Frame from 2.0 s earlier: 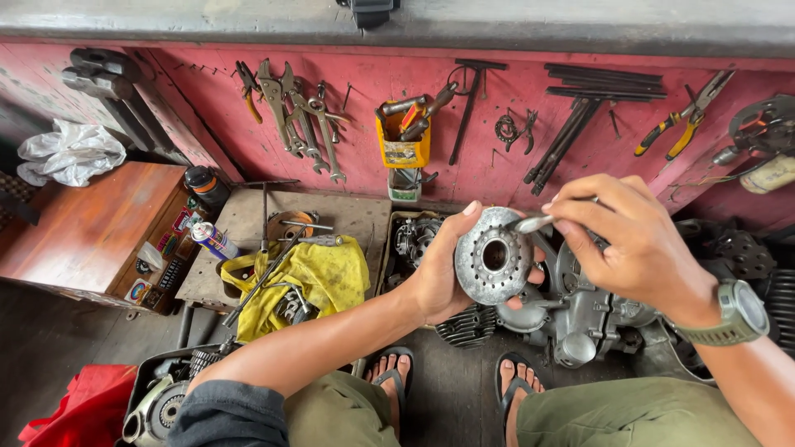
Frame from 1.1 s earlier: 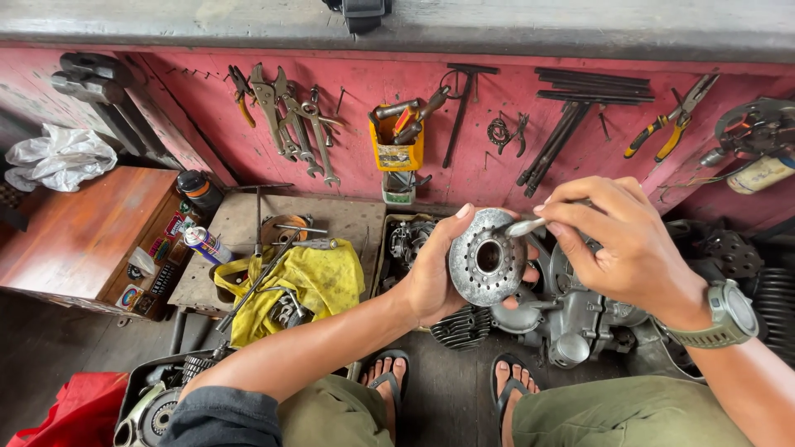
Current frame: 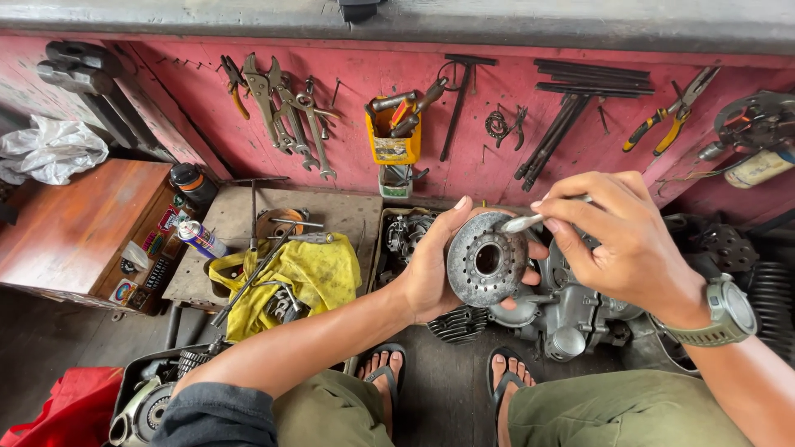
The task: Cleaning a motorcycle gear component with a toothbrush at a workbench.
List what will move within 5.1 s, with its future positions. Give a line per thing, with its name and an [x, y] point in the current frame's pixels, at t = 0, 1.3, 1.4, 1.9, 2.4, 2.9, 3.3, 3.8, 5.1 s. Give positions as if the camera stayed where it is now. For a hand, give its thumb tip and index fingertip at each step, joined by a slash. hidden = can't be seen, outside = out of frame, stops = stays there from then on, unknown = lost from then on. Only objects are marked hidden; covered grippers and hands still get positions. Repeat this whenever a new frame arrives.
white and green toothbrush: [547, 214] [545, 220] [544, 222] [543, 224] [542, 226] [535, 235] [541, 225] [535, 233] [545, 221]
left hand: [470, 200]/[536, 221] [482, 218]/[536, 234] [482, 218]/[533, 236] [482, 216]/[538, 240] [482, 214]/[539, 242] stops
right hand: [553, 218]/[539, 211] [548, 226]/[538, 219] [546, 229]/[536, 225] [545, 228]/[539, 226] [546, 229]/[537, 227] [537, 240]/[528, 236] [546, 230]/[538, 228] [540, 237]/[531, 236] [550, 226]/[541, 225]

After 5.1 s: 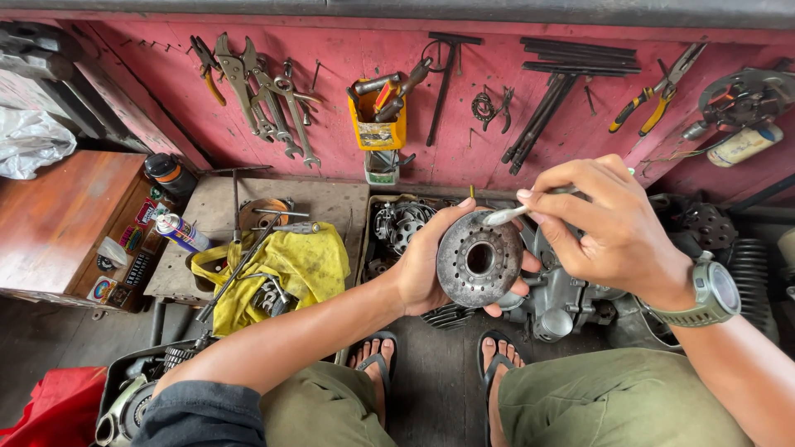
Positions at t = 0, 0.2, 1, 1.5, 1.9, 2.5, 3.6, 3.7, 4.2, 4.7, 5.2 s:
white and green toothbrush: [534, 204] [528, 211] [522, 219] [531, 205] [522, 216] [523, 213] [525, 209] [526, 208] [524, 209] [515, 220] [526, 206]
right hand: [540, 209]/[530, 207] [532, 215]/[522, 212] [527, 222]/[517, 218] [538, 208]/[530, 210] [526, 219]/[518, 217] [527, 216]/[518, 213] [526, 215]/[521, 211] [530, 211]/[521, 208] [527, 213]/[519, 210] [520, 222]/[513, 220] [529, 208]/[518, 206]

